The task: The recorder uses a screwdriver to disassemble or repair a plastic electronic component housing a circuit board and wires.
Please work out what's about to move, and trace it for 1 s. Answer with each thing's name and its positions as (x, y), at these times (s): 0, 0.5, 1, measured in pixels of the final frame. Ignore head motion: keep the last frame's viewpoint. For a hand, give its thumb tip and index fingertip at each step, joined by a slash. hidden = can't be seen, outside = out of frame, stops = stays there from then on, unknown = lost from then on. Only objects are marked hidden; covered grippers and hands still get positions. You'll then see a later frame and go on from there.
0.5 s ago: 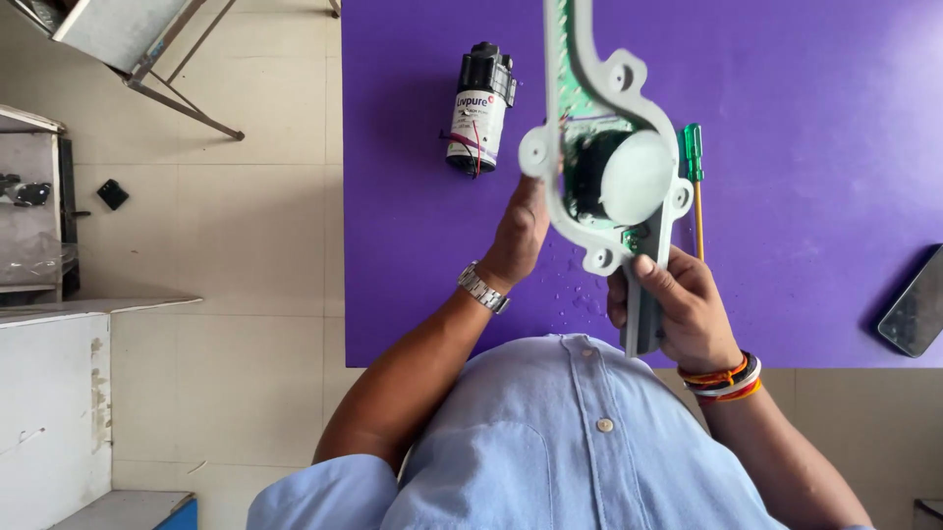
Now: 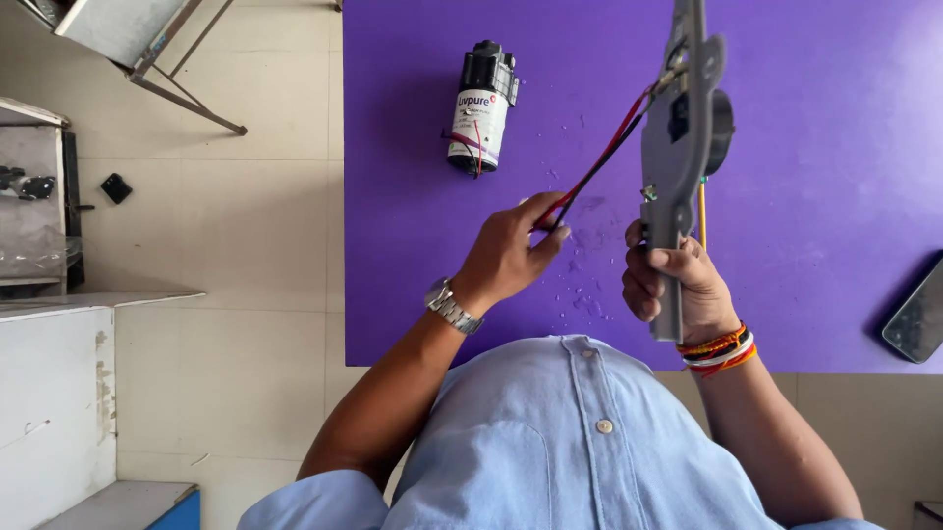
gray plastic circuit board housing with wires: (681, 147) (563, 154) (553, 143)
left hand: (568, 232)/(566, 194) (502, 246)/(502, 221) (493, 240)/(504, 205)
right hand: (662, 249)/(634, 240) (562, 238)/(577, 240) (549, 221)/(569, 225)

